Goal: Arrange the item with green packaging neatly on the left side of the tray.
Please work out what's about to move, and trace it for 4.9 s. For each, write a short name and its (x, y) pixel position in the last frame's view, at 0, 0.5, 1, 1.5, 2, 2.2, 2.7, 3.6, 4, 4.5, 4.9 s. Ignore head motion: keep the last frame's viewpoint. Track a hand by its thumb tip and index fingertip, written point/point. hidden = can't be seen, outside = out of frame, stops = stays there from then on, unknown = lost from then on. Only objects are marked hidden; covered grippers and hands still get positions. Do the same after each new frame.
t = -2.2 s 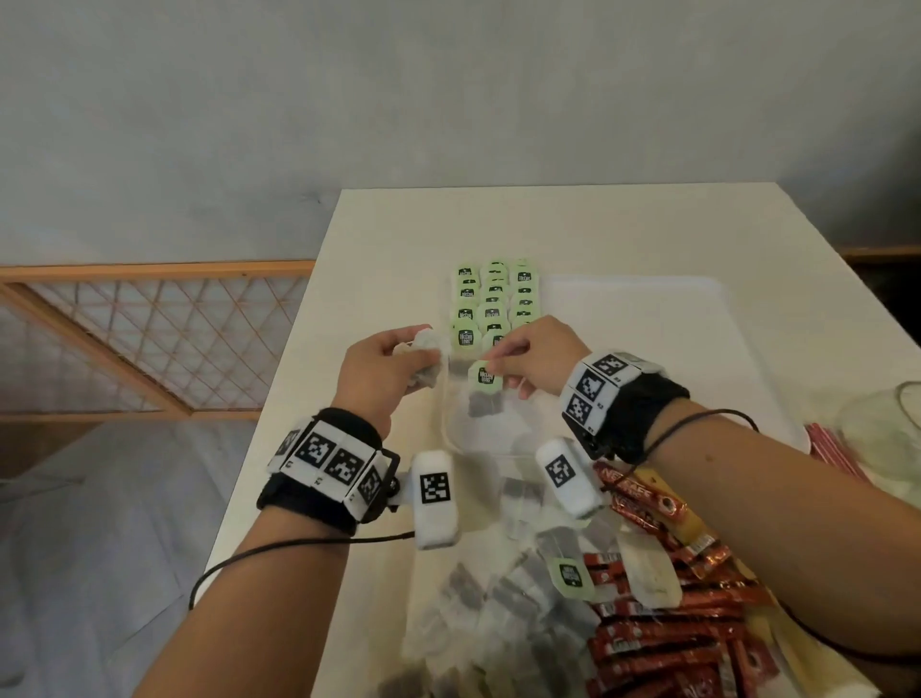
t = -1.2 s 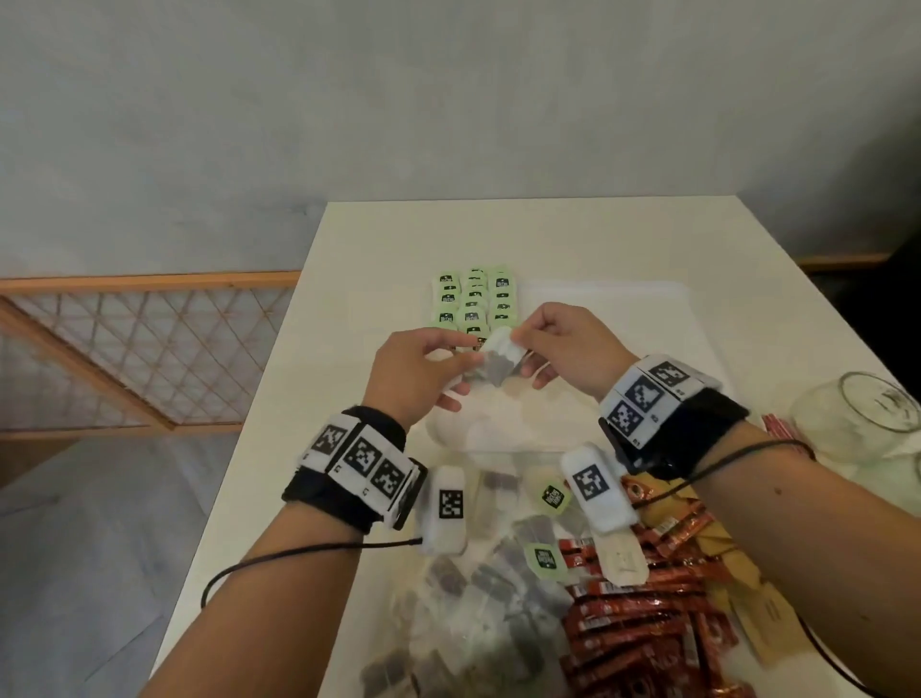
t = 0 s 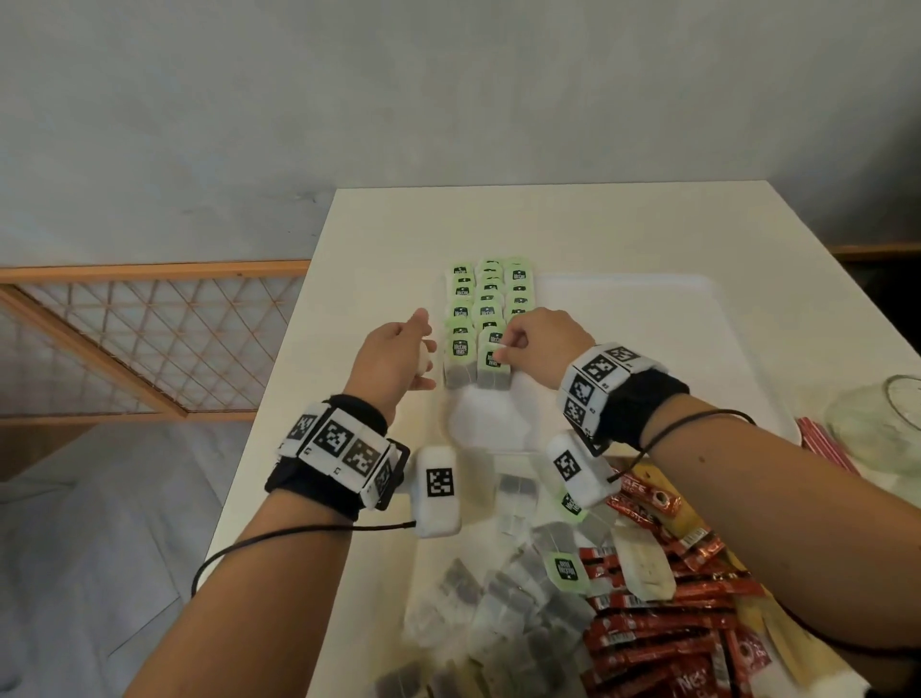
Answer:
green-tagged tea bag: (426, 355) (486, 366) (551, 380) (541, 389) (528, 363) stops
green-tagged tea bag: (578, 511) (578, 511) (578, 511) (578, 511) (578, 511) (578, 511) (578, 511) (585, 519) (565, 492) (558, 439) (546, 414)
green-tagged tea bag: hidden hidden hidden hidden hidden hidden hidden hidden (587, 656) (557, 539) (503, 446)
green-tagged tea bag: hidden hidden hidden hidden hidden hidden hidden (532, 532) (537, 464) (526, 415) (470, 389)
green-tagged tea bag: (561, 558) (561, 558) (561, 558) (561, 558) (561, 558) (561, 558) (561, 558) (580, 532) (588, 521) (580, 509) (580, 509)
left hand: (421, 307)/(432, 330) (463, 298)/(499, 337) (565, 391)/(536, 364) (531, 374)/(527, 381) (509, 378)/(494, 365) (511, 374)/(493, 361) (531, 479)/(524, 448) (526, 565)/(524, 533) (553, 493)/(536, 487) (550, 447)/(540, 437) (492, 403)/(489, 400)
right hand: (493, 351)/(505, 353) (485, 349)/(494, 355) (557, 355)/(571, 365) (543, 382)/(541, 375) (525, 363)/(546, 364) (521, 357)/(541, 354) (539, 468)/(543, 455) (599, 526)/(612, 528) (585, 488)/(605, 495) (560, 429)/(564, 413) (554, 401)/(561, 399)

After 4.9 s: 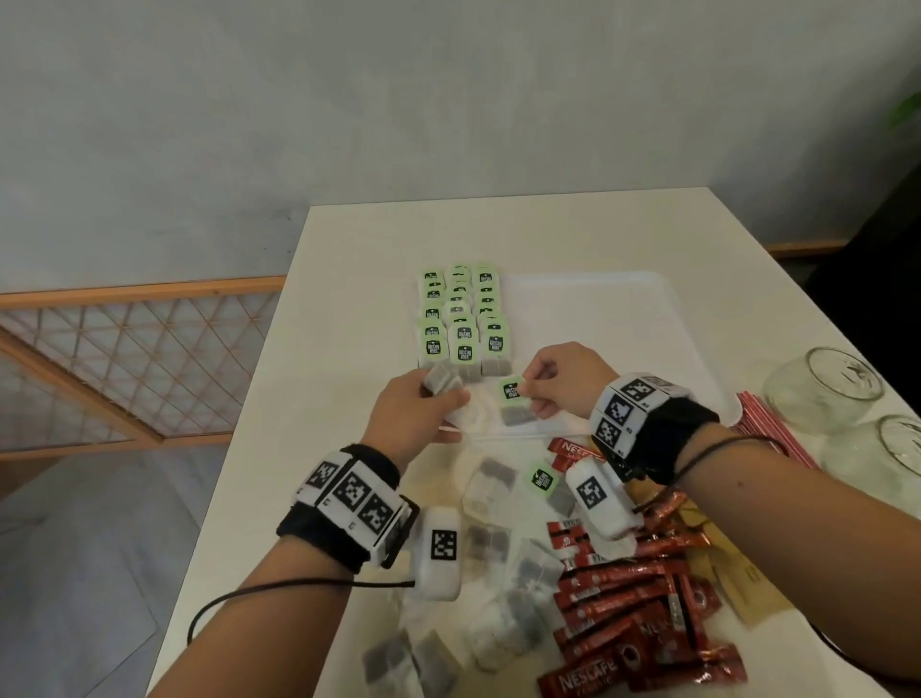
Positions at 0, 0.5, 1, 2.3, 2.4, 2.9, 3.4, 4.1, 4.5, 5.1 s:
green-tagged tea bag: (514, 400) (497, 368) (496, 360) stops
green-tagged tea bag: (466, 413) (461, 392) (476, 382) (466, 372) stops
green-tagged tea bag: (442, 380) (432, 372) (443, 369) (438, 358) (452, 362) (481, 372) (437, 373) stops
green-tagged tea bag: (491, 486) (491, 486) (491, 486) (491, 486) (491, 486) (491, 486) (491, 486) (491, 486) (488, 480) (530, 488)
green-tagged tea bag: hidden hidden hidden hidden hidden hidden (424, 577) (424, 577) (424, 577) (446, 486)
left hand: (463, 391)/(461, 390) (437, 358)/(446, 370) (449, 358)/(455, 366) (436, 357)/(419, 347) (449, 360)/(432, 351) (480, 381)/(466, 399) (430, 375)/(422, 376) (430, 392)/(434, 381) (447, 514)/(456, 485) (455, 482)/(436, 469)
right hand: (521, 388)/(527, 386) (503, 360)/(514, 349) (494, 380)/(492, 372) (475, 359)/(465, 331) (476, 370)/(460, 345) (478, 368)/(478, 359) (518, 362)/(514, 357) (508, 381)/(519, 374) (489, 495)/(471, 454) (519, 482)/(555, 494)

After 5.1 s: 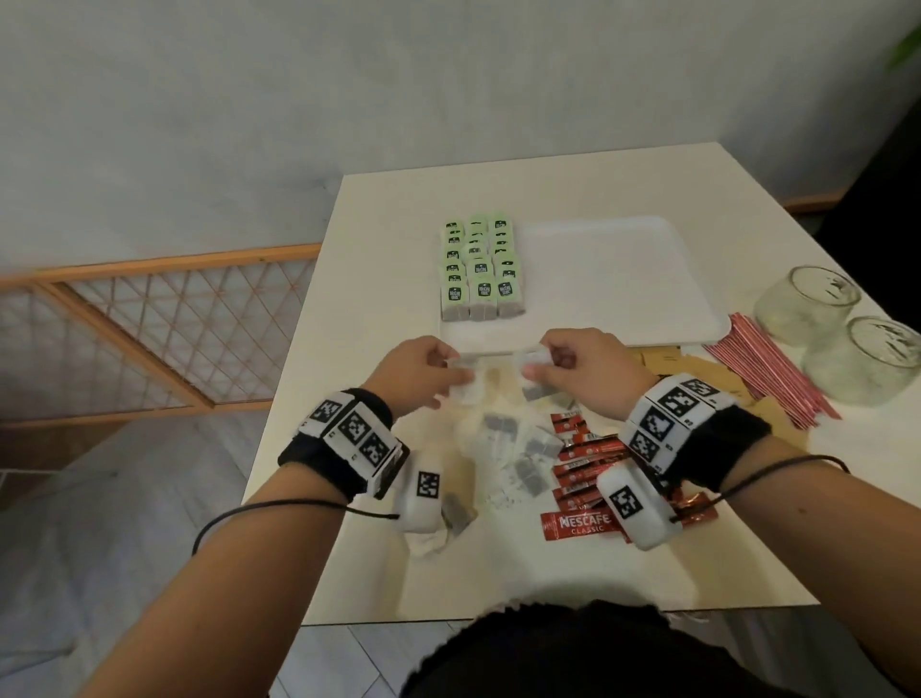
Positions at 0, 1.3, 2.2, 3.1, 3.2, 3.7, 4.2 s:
green-tagged tea bag: (534, 373) (544, 376) (520, 335) (506, 300) (506, 301) (495, 314) (454, 308)
green-tagged tea bag: (465, 380) hidden (489, 335) (481, 295) (479, 295) (420, 302) (414, 300)
green-tagged tea bag: (426, 537) hidden (480, 329) (475, 299) (473, 299) (394, 302) (385, 304)
green-tagged tea bag: (456, 514) (476, 441) (487, 394) stops
left hand: (472, 375)/(456, 368) (461, 437)/(470, 418) (485, 329)/(501, 334) (505, 300)/(498, 308) (505, 303)/(497, 307) (416, 288)/(410, 283) (409, 295)/(408, 297)
right hand: (525, 368)/(555, 377) (534, 368)/(550, 371) (509, 338)/(505, 320) (504, 292)/(501, 281) (500, 290)/(498, 284) (497, 307)/(499, 298) (453, 297)/(462, 294)

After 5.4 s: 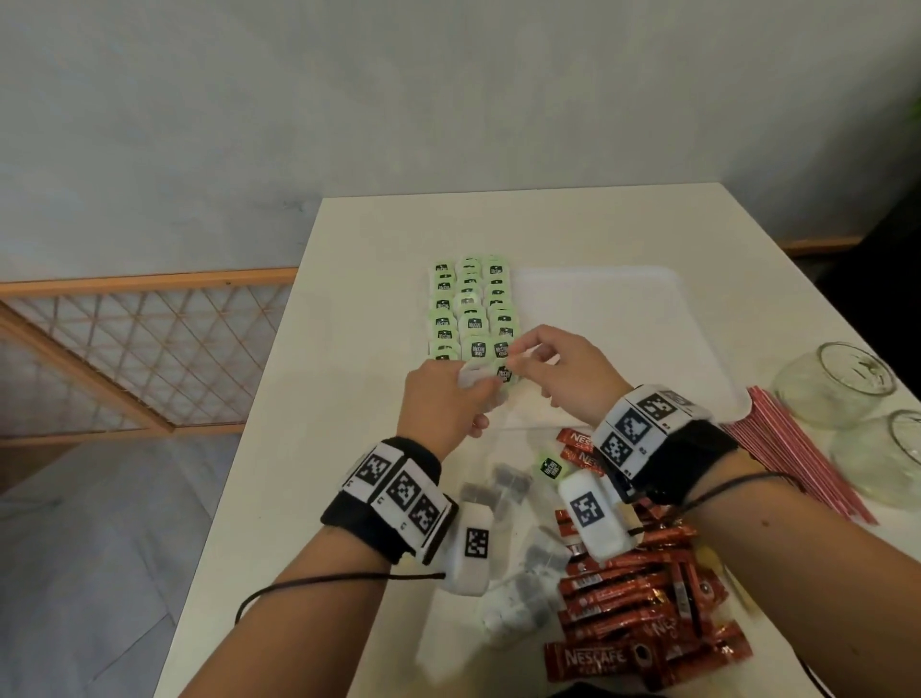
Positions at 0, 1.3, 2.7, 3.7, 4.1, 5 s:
green-tagged tea bag: (497, 379) (476, 365) stops
green-tagged tea bag: (469, 376) (505, 354) (506, 373) (500, 359) stops
green-tagged tea bag: (622, 525) (622, 525) (622, 525) (606, 513) (606, 488) (504, 384)
green-tagged tea bag: (509, 484) (509, 484) (509, 484) (512, 480) (492, 452) (451, 391)
green-tagged tea bag: (479, 496) (479, 496) (479, 496) (479, 496) (470, 507) (444, 427)
left hand: (493, 380)/(491, 392) (510, 347)/(498, 340) (481, 392)/(478, 367) (527, 520)/(529, 460) (495, 518)/(479, 496) (449, 403)/(455, 397)
right hand: (510, 354)/(512, 357) (519, 334)/(524, 342) (509, 364)/(524, 341) (624, 566)/(601, 509) (603, 493)/(604, 491) (498, 362)/(499, 362)

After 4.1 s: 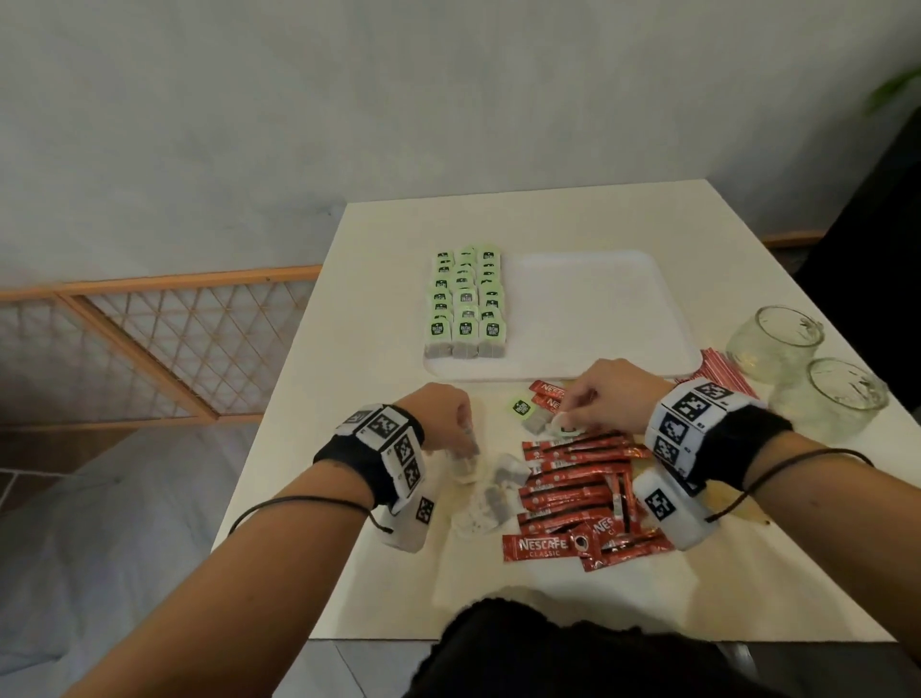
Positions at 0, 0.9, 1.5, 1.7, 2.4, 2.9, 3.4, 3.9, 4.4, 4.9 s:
green-tagged tea bag: (566, 425) (486, 342) stops
green-tagged tea bag: (476, 399) (441, 347) (479, 341) (482, 347) (479, 357) (467, 353) hidden hidden hidden (472, 354)
green-tagged tea bag: (463, 458) (445, 394) (439, 356) (467, 356) (453, 364) (421, 359) (465, 347) (470, 342) (465, 348) (437, 351)
left hand: (473, 445)/(458, 425) (438, 354)/(444, 352) (442, 348)/(437, 339) (471, 337)/(474, 325) (446, 335)/(461, 337) (415, 352)/(419, 357) (458, 333)/(451, 346) (463, 332)/(455, 333) (457, 338)/(448, 336) (428, 349)/(421, 344)
right hand: (557, 420)/(559, 421) (483, 327)/(484, 328) (490, 315)/(496, 320) (493, 318)/(501, 328) (484, 340)/(483, 343) (469, 334)/(469, 336) (460, 323)/(466, 327) (464, 332)/(471, 332) (463, 323)/(458, 338) (498, 333)/(502, 338)

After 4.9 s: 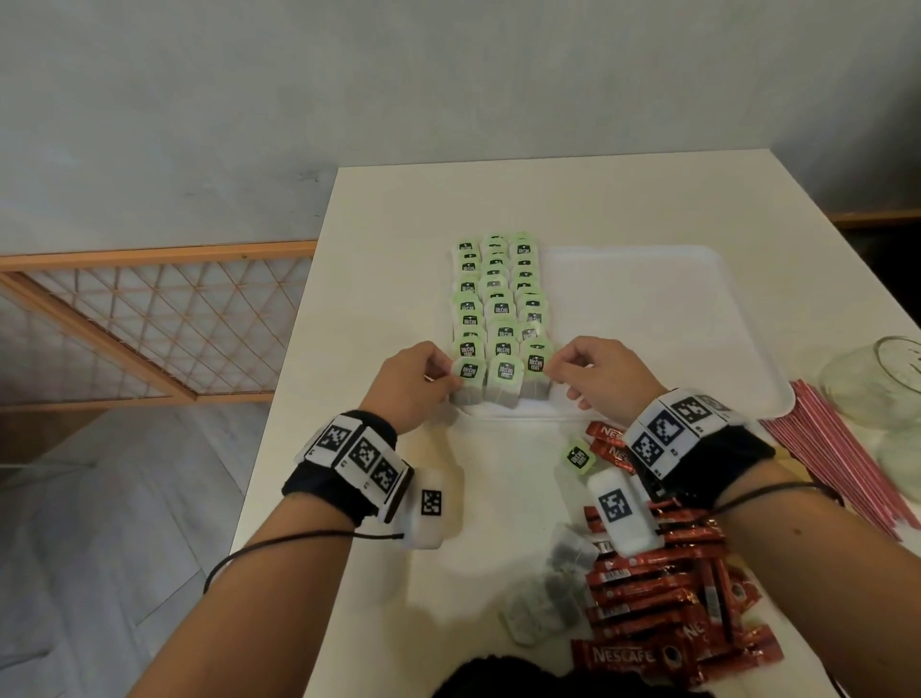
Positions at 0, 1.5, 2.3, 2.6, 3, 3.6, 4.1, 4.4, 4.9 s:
green-tagged tea bag: (581, 461) (581, 461) (581, 461) (581, 461) (582, 459) (555, 428) (545, 391) stops
green-tagged tea bag: (571, 551) (572, 556) (620, 486) (600, 401) (524, 457) (485, 360) (487, 340) (478, 337) (517, 385)
green-tagged tea bag: (540, 607) (544, 597) (530, 530) (525, 506) (519, 473) (499, 432) (484, 402) (476, 386) (499, 382)
left hand: (459, 379)/(451, 375) (542, 614)/(530, 566) (616, 477)/(610, 440) (634, 422)/(640, 386) (522, 430)/(536, 432) (507, 384)/(495, 375) (506, 361)/(482, 354) (506, 355)/(484, 360) (518, 402)/(531, 394)
right hand: (549, 363)/(553, 368) (567, 575)/(568, 543) (606, 511)/(614, 494) (604, 434)/(598, 420) (577, 478)/(572, 437) (564, 425)/(573, 431) (546, 383)/(555, 386) (541, 381)/(553, 382) (530, 362)/(528, 359)

